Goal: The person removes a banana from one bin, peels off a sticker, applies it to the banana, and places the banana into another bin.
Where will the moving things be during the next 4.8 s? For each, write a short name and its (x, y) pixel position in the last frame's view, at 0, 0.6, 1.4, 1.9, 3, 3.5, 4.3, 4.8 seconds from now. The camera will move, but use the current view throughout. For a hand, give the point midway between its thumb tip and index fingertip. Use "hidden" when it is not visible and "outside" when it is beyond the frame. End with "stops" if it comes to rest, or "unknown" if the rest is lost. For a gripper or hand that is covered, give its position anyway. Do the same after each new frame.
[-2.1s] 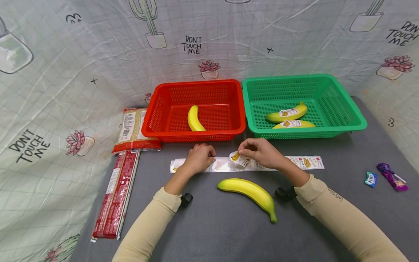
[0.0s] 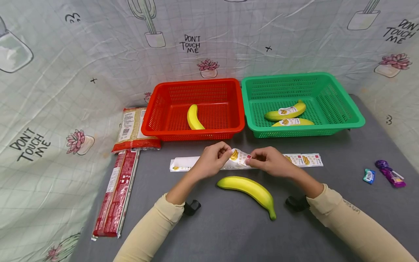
white banana sticker: (240, 157) (241, 168) (245, 183) stops
left hand: (230, 154) (232, 168) (235, 182) (238, 184) stops
right hand: (248, 165) (251, 175) (255, 191) (255, 191) (247, 187) (248, 186) (311, 122) (375, 107)

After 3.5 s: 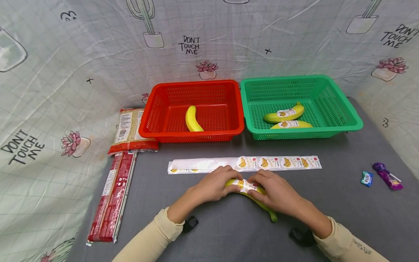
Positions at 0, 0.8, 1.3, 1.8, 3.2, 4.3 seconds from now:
yellow banana with green stem: (250, 191) (251, 191) (251, 190) (251, 190) (294, 102) (297, 114)
white banana sticker: (245, 186) (246, 186) (246, 187) (246, 187) (283, 101) (291, 113)
left hand: (241, 186) (239, 185) (238, 187) (238, 186) (274, 105) (284, 112)
right hand: (247, 189) (311, 124) (373, 110) (362, 120) stops

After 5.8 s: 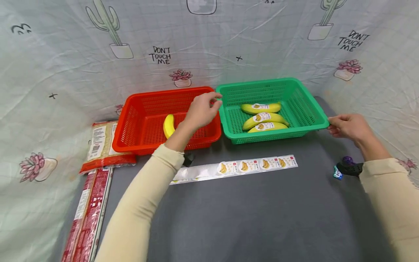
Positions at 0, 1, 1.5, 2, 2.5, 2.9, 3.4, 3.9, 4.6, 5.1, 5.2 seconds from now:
left hand: (220, 100) (112, 141) stops
right hand: (325, 122) (326, 121) (326, 121) (326, 121) (299, 96) (224, 99) (176, 122) (170, 134) (167, 133) (166, 128) (167, 125)

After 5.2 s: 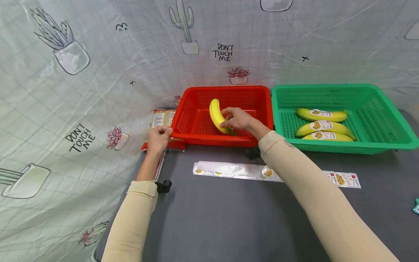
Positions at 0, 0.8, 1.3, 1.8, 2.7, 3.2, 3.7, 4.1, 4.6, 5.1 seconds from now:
bright yellow banana: (217, 119) (244, 129) (275, 195) (276, 205) (275, 204) (274, 205) (274, 205) (273, 205) (278, 207) (278, 207)
white banana sticker: (268, 172) (268, 172) (268, 172) (268, 172) (268, 172) (268, 172) (268, 172) (268, 172) (268, 172) (282, 171)
left hand: (170, 129) (170, 128) (170, 128) (170, 128) (226, 143) (256, 165) (257, 167) (258, 168) (259, 167) (262, 167)
right hand: (219, 119) (255, 134) (287, 194) (288, 207) (288, 206) (288, 206) (287, 206) (288, 207) (288, 180) (277, 165)

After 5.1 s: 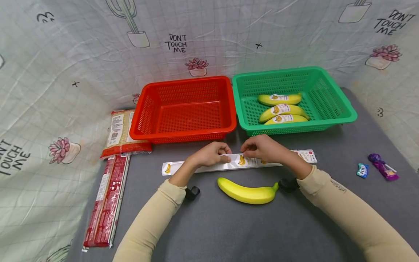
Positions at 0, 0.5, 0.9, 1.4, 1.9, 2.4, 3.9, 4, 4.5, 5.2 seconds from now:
left hand: (229, 159) (229, 158) (228, 159) (228, 159) (227, 159) (225, 159) (225, 154) (230, 153) (243, 157) (237, 155)
right hand: (242, 154) (240, 158) (239, 158) (240, 158) (243, 156) (246, 152) (252, 154) (251, 154) (248, 155) (252, 157)

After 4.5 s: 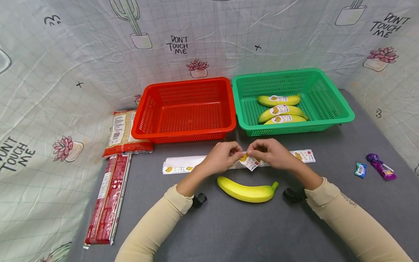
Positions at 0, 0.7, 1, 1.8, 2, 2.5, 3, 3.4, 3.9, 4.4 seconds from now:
white banana sticker: (249, 161) (244, 158) (243, 158) (245, 168) (245, 173) (244, 189) stops
left hand: (242, 156) (237, 154) (233, 155) (234, 167) (234, 174) (233, 187) (233, 186) (235, 185) (238, 190) (238, 189)
right hand: (248, 154) (251, 156) (252, 165) (255, 175) (255, 181) (253, 195) (253, 196) (252, 191) (252, 190) (248, 190)

